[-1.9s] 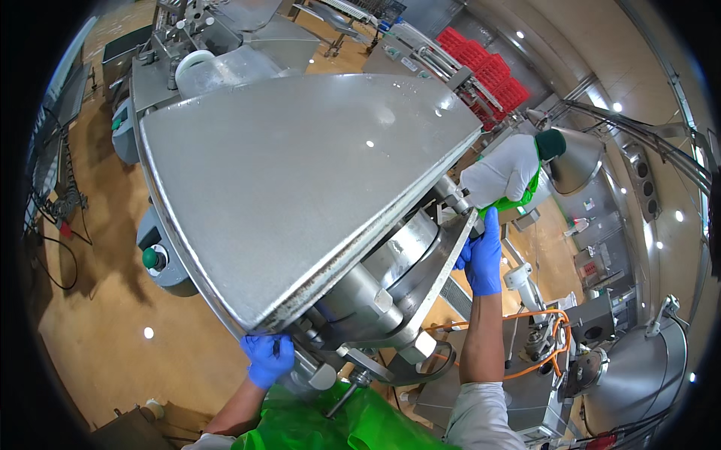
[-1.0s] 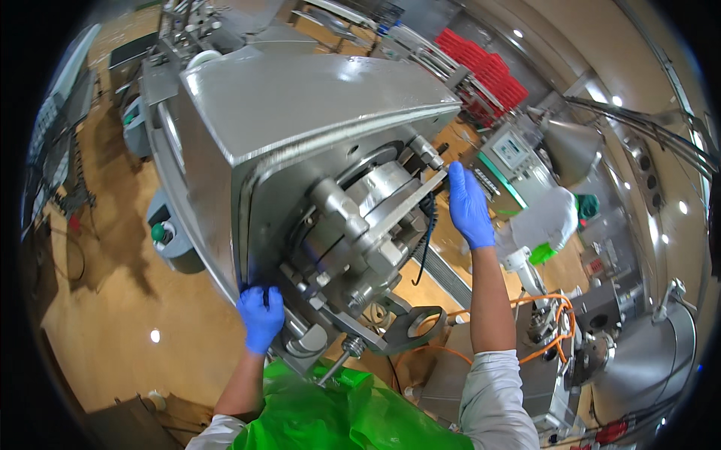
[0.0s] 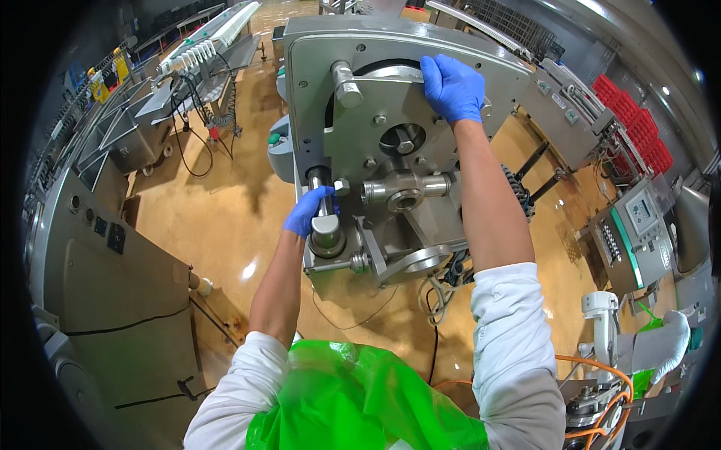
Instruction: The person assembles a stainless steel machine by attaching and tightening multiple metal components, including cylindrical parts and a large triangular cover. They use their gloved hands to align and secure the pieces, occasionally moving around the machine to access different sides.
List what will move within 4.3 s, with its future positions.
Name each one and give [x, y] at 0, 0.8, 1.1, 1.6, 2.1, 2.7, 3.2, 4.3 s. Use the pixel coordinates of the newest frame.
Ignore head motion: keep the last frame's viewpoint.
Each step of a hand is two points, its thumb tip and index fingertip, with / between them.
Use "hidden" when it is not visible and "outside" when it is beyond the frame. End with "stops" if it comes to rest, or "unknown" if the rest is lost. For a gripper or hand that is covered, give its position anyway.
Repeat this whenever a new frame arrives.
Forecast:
stainless steel machine head with triangular end plate: [394, 110] [388, 112] [373, 109] [381, 115] [391, 126] [402, 118] [382, 121] [391, 103]
left hand: [331, 188]/[333, 191] [306, 179]/[310, 187] [302, 176]/[306, 181] [301, 180]/[303, 186] [319, 180]/[314, 190] [325, 182]/[317, 186] [311, 184]/[310, 188] [321, 198]/[324, 189]
right hand: [424, 62]/[434, 75] [487, 120]/[481, 120] [434, 190]/[447, 186] [416, 177]/[423, 180] [435, 184]/[442, 177] [433, 180]/[440, 184] [425, 184]/[441, 184] [476, 136]/[498, 117]

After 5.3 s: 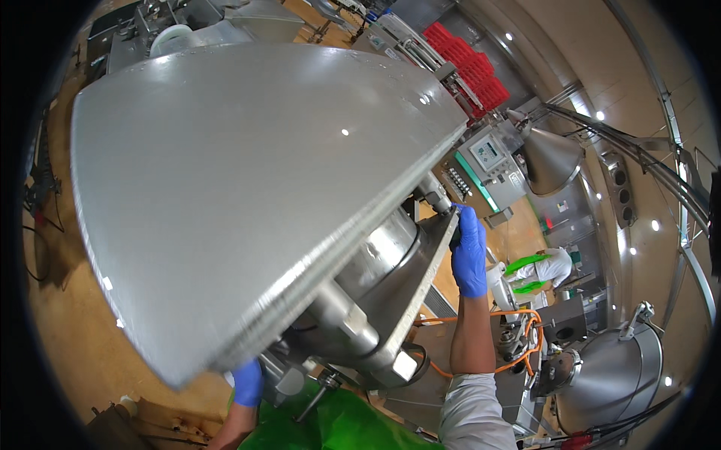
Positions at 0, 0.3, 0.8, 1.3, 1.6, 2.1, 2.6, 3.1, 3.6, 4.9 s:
stainless steel machine head with triangular end plate: [276, 208] [292, 192] [306, 217] [315, 212] [314, 212] [309, 207] [322, 218] [323, 224] [289, 192] [333, 227]
left hand: [249, 337]/[232, 317] [246, 334]/[227, 314] [255, 332]/[249, 319] [260, 325]/[253, 315] [260, 330]/[249, 315] [257, 329]/[248, 315] [253, 342]/[251, 330] [251, 343]/[249, 329] [244, 347]/[244, 330] [228, 313]/[234, 312]
right hand: [465, 209]/[443, 208] [474, 211]/[447, 194] [478, 206]/[442, 193] [471, 206]/[446, 200] [471, 207]/[450, 204] [470, 203]/[443, 193] [474, 237]/[442, 221] [472, 236]/[440, 222] [477, 225]/[456, 208] [464, 196]/[456, 187]

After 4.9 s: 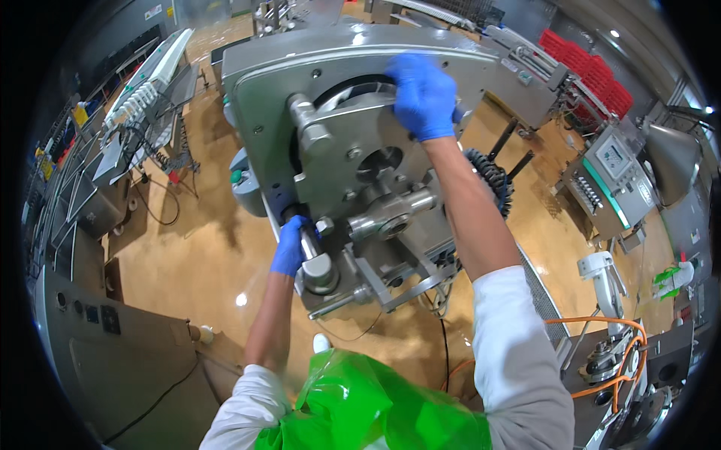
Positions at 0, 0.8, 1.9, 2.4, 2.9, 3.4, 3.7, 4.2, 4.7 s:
stainless steel machine head with triangular end plate: [360, 129] [384, 129] [381, 137] [388, 136] [389, 133] [395, 138] stops
left hand: [300, 220]/[307, 224] [322, 200]/[324, 191] [421, 86]/[409, 85] [415, 75]/[395, 83] [416, 79]/[398, 86] [418, 76]/[398, 85] [418, 73]/[397, 82] [421, 74]/[401, 86] [424, 73]/[403, 83]
right hand: [399, 64]/[402, 65] [404, 66]/[410, 56] [452, 99]/[447, 94] [446, 99]/[445, 93] [445, 97]/[451, 88] [421, 116]/[433, 107] [441, 95]/[418, 127] [427, 118]/[439, 110] [438, 121]/[442, 126]

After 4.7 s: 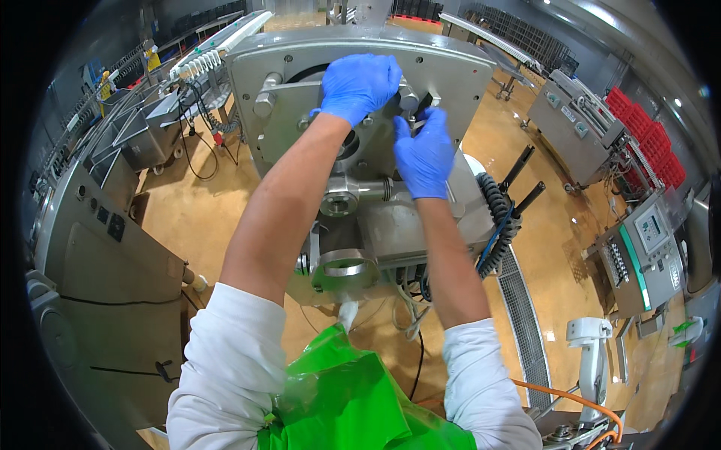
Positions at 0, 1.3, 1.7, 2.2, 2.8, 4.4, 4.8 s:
stainless steel machine head with triangular end plate: [355, 124] [351, 107] [348, 112] [350, 106] [373, 111] [351, 109] [351, 109]
left hand: [395, 63]/[381, 74] [393, 67]/[384, 71] [382, 75]/[379, 77] [311, 225]/[317, 246] [329, 202]/[341, 203] [269, 229]/[293, 242] [217, 346]/[216, 343]
right hand: [402, 109]/[412, 118] [395, 95]/[418, 97] [394, 95]/[414, 101] [393, 97]/[418, 105] [393, 99]/[423, 110] [434, 282]/[429, 285] [347, 428]/[344, 438]

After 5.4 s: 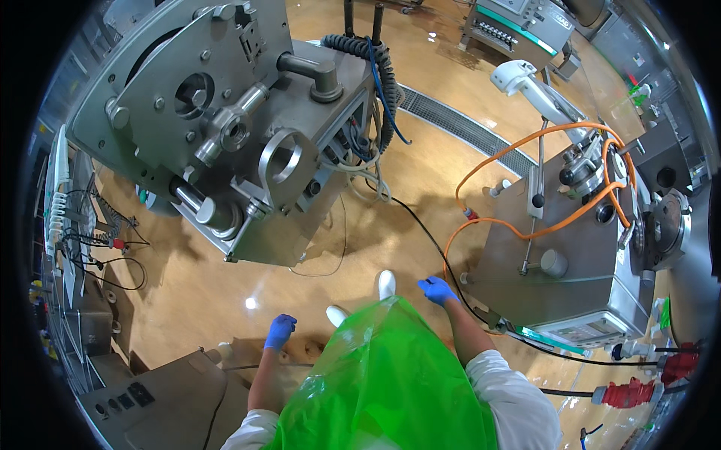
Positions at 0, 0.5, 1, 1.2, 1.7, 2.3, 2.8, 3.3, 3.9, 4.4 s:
thin blue hose: [381, 96] [381, 96] [381, 96] [373, 68] [368, 54] [404, 10] [421, 33] [442, 64] [423, 72] [398, 102]
left hand: [289, 322]/[294, 322] [305, 325]/[306, 321] [340, 272]/[339, 269] [347, 285]/[345, 285] [344, 219]/[346, 221] [365, 237]/[364, 241] [366, 232]/[367, 235] [358, 173]/[359, 176] [365, 173]/[368, 178] [365, 181]/[366, 186]
right hand: [419, 282]/[424, 286] [457, 273]/[460, 278] [371, 115]/[380, 106] [359, 105]/[368, 99] [367, 69]/[371, 75] [391, 13]/[398, 21] [407, 26]/[413, 33] [439, 69]/[437, 76] [416, 87]/[417, 93] [371, 146]/[375, 151]

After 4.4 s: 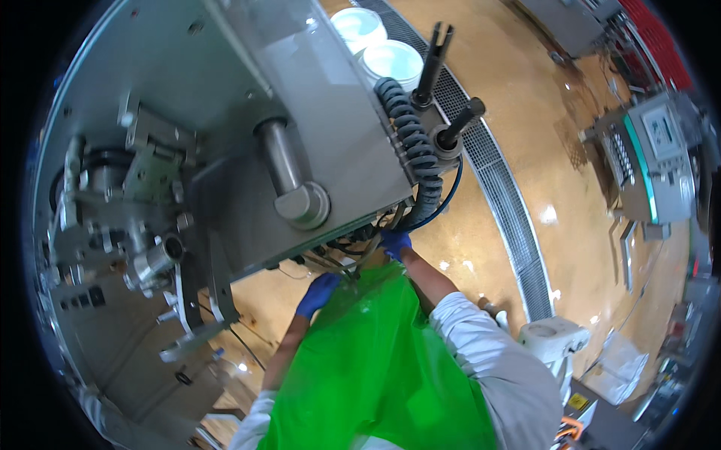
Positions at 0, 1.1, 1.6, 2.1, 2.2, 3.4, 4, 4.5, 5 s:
thin blue hose: [443, 206] [447, 191] stops
left hand: [336, 279]/[339, 278] [426, 190]/[420, 192] [413, 158]/[407, 161] [426, 164]/[423, 162] [422, 170]/[420, 167] [377, 230]/[376, 226] [375, 337]/[371, 344] [327, 341]/[328, 342] [252, 346]/[255, 348]
right hand: [380, 230]/[383, 234] [451, 131]/[447, 136] [428, 108]/[425, 115] [440, 150]/[439, 153] [437, 143]/[435, 146] [443, 139]/[447, 138] [455, 148]/[454, 153] [447, 223]/[448, 231] [374, 249]/[381, 255]

